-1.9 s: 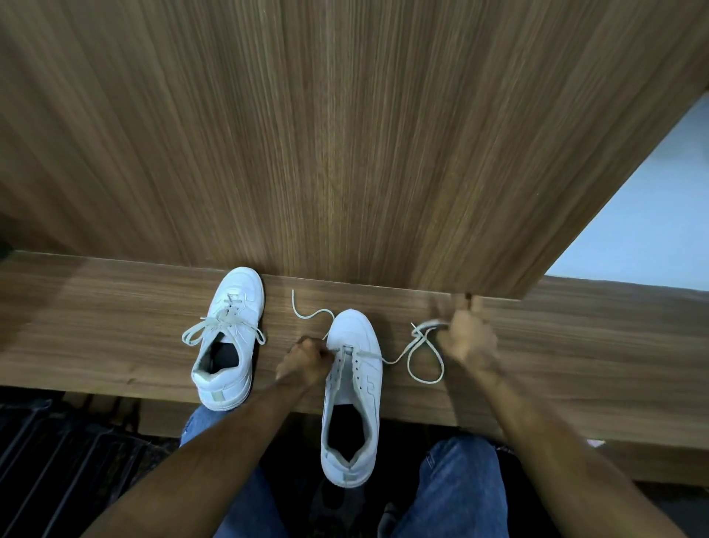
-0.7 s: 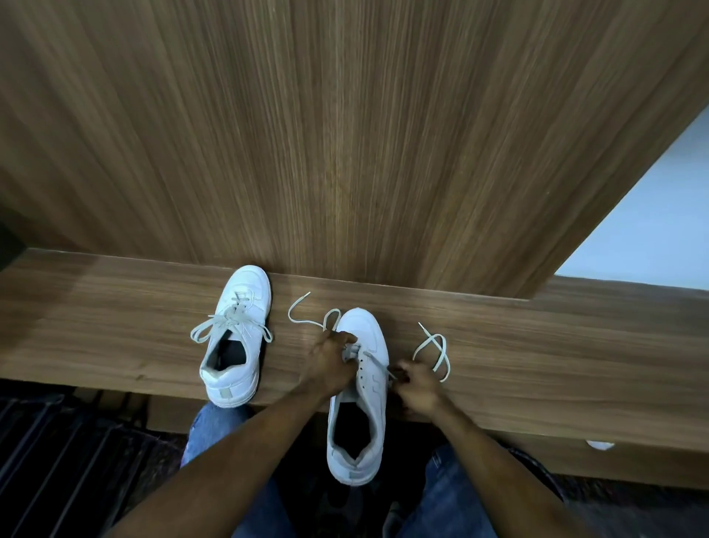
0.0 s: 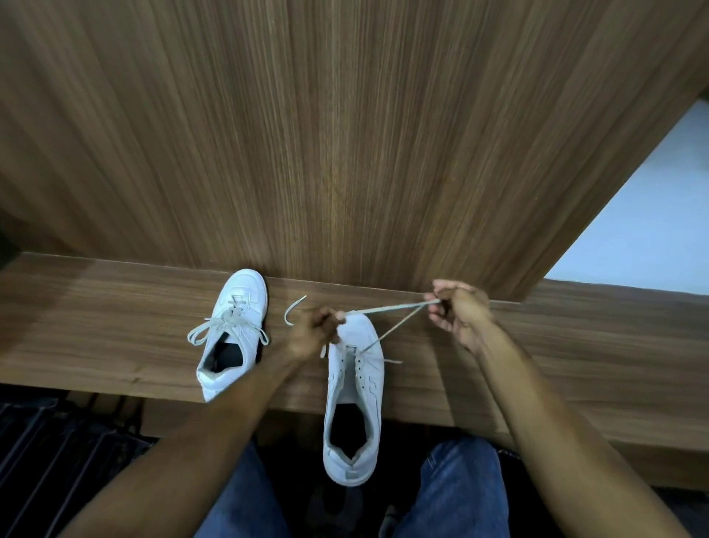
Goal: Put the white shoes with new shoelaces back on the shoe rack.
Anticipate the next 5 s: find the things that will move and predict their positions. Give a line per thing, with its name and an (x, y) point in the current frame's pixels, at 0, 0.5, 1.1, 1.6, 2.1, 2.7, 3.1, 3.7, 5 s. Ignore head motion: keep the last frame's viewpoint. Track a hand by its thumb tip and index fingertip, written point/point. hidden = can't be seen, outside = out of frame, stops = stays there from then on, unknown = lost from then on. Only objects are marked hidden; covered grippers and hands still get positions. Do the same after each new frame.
white shoelace: (376, 329) (360, 343) (359, 349) (355, 354) (344, 354) (344, 354) (342, 353) (326, 336) (323, 336)
left hand: (342, 317)/(342, 327) (363, 335)/(362, 341) (351, 349)/(346, 356) (341, 365)/(340, 364) (326, 363)/(326, 371) (331, 363)/(338, 367) (336, 361)/(335, 366) (284, 289)/(293, 288) (338, 353)/(330, 372)
right hand: (437, 294)/(432, 284) (363, 346)/(364, 346) (385, 355)/(382, 328) (372, 358)/(364, 362) (349, 359)/(346, 364) (354, 354)/(354, 356) (351, 360)/(346, 359) (341, 379)/(350, 358) (343, 372)/(356, 368)

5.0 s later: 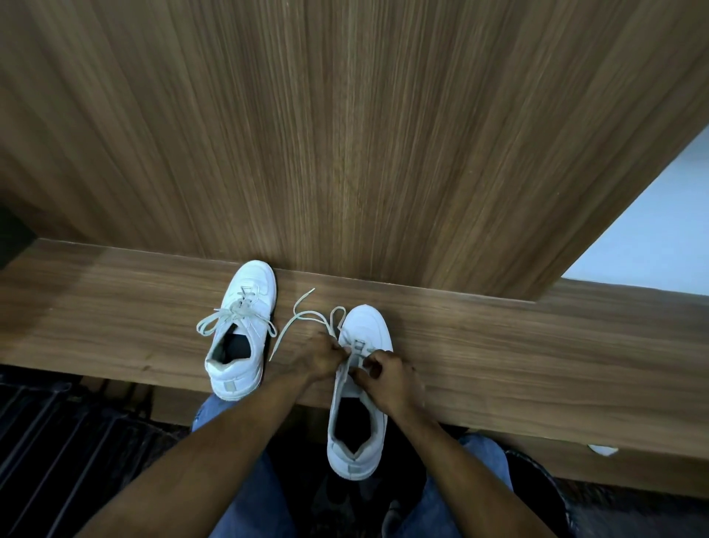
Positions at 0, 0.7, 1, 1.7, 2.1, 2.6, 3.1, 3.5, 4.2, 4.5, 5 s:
white shoelace: (331, 331) (334, 316) (333, 312) (337, 318) (350, 329) (345, 336) (353, 336) (353, 325) (361, 350) (366, 350) (372, 349)
left hand: (347, 348)/(338, 367) (313, 287)/(306, 286) (350, 337)/(352, 332) (364, 261)/(357, 283) (391, 279)/(379, 291) (343, 311)/(327, 320) (325, 307)/(319, 314) (316, 253)/(312, 255) (360, 355)/(363, 359) (359, 356)/(362, 357) (365, 343)/(364, 341)
right hand: (351, 367)/(365, 364) (354, 367)/(365, 367) (354, 366)/(366, 369) (352, 364)/(362, 363) (376, 308)/(371, 314) (377, 333)/(384, 308) (432, 333)/(429, 334) (406, 344)/(403, 342) (368, 366)/(363, 366) (384, 375)/(368, 373) (377, 364)/(367, 365)

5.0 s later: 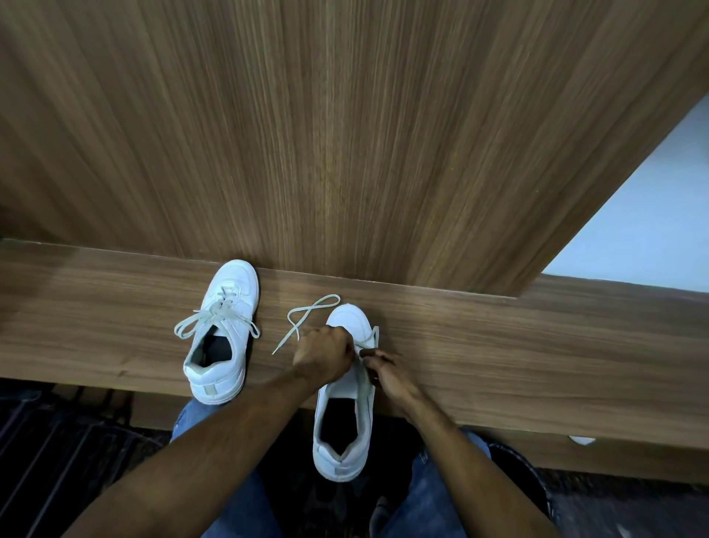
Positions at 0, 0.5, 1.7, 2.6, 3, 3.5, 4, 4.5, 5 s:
left hand: (349, 342)/(349, 340) (345, 353)/(344, 344) (337, 352)/(330, 351) (337, 352)/(330, 351) (336, 349)/(330, 360) (320, 346)/(318, 344) (352, 346)/(356, 346) (336, 326)/(341, 335) (354, 332)/(350, 341)
right hand: (361, 363)/(351, 364) (377, 343)/(369, 342) (366, 350)/(366, 350) (378, 342)/(371, 342) (418, 347)/(419, 317) (381, 360)/(378, 356) (383, 341)/(374, 329) (419, 312)/(422, 301) (357, 353)/(355, 345)

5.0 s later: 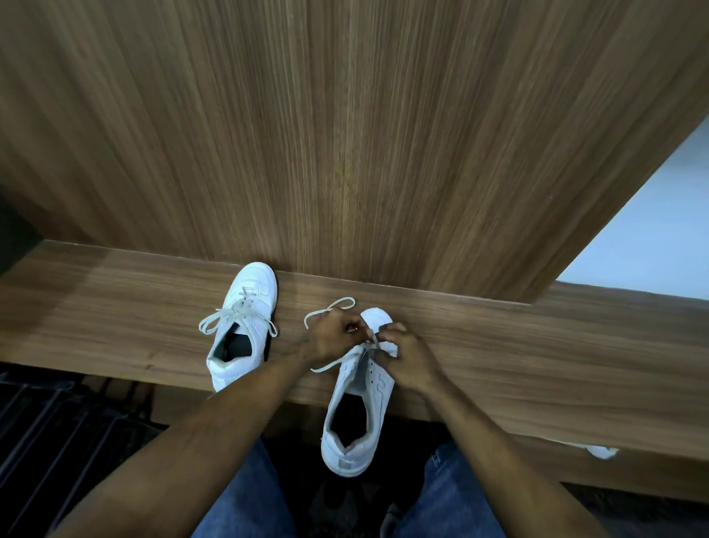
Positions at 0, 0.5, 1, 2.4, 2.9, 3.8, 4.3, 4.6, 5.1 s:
white shoelace: (368, 345) (371, 350) (366, 355) (358, 354) (358, 355) (340, 342) (328, 338) (348, 340) (335, 319)
left hand: (369, 332)/(366, 341) (356, 345)/(347, 357) (363, 369)/(359, 364) (339, 364)/(338, 372) (339, 364)/(341, 372) (315, 307)/(324, 309) (351, 358)/(347, 371) (341, 320)/(342, 318) (355, 349)/(350, 365)
right hand: (372, 352)/(370, 345) (421, 360)/(418, 347) (380, 360)/(373, 357) (366, 370)/(365, 370) (361, 372)/(359, 371) (359, 366)/(369, 369) stops

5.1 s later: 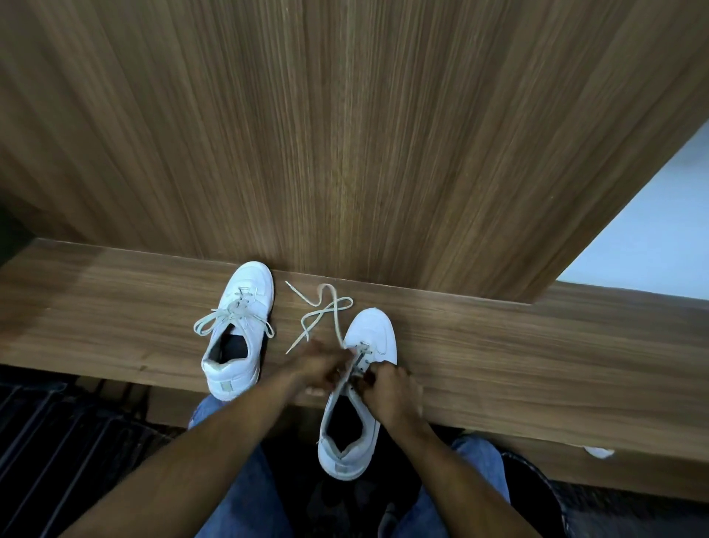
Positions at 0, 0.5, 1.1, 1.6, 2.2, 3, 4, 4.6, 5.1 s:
white shoelace: (331, 321) (338, 332) (335, 320) (339, 331) (340, 344) (350, 325) (368, 351) stops
left hand: (352, 350)/(347, 367) (327, 309)/(331, 315) (343, 353)/(338, 364) (382, 266)/(385, 266) (354, 320)/(343, 328) (324, 259)/(319, 261) (367, 357)/(367, 355) (369, 358)/(367, 356) (363, 366)/(361, 351)
right hand: (358, 372)/(367, 372) (356, 372)/(368, 373) (355, 375)/(364, 379) (373, 295)/(370, 302) (370, 333)/(369, 320) (390, 345)/(395, 327) (380, 375)/(368, 367) (376, 372)/(366, 372) (410, 358)/(399, 350)

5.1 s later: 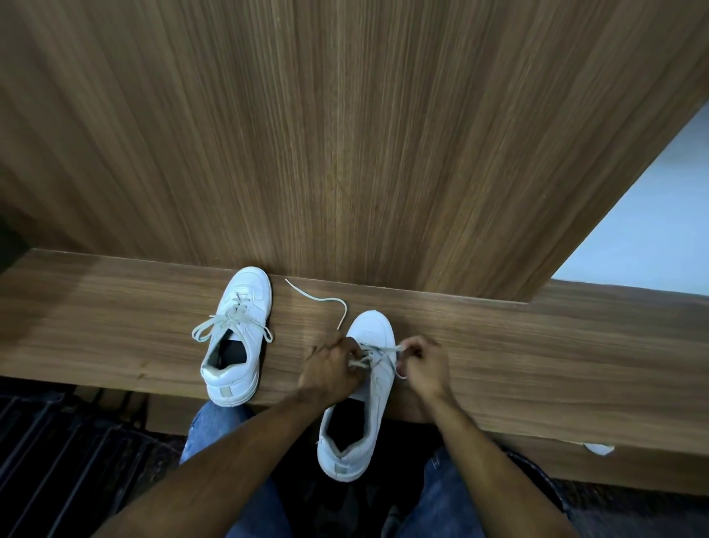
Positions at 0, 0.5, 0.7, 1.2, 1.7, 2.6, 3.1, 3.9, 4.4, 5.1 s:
left hand: (361, 368)/(359, 354) (354, 362)/(346, 361) (353, 362)/(345, 360) (352, 363)/(343, 360) (351, 362)/(344, 361) (350, 359)/(337, 377) (326, 358)/(322, 349) (357, 346)/(362, 353) (359, 349)/(356, 357) (359, 353)/(355, 361)
right hand: (408, 359)/(397, 352) (381, 375)/(377, 367) (387, 357)/(376, 360) (393, 366)/(386, 341) (444, 321)/(437, 317) (408, 363)/(402, 365) (425, 375)/(418, 376) (421, 331)/(422, 318) (372, 359)/(367, 353) (390, 363)/(383, 338)

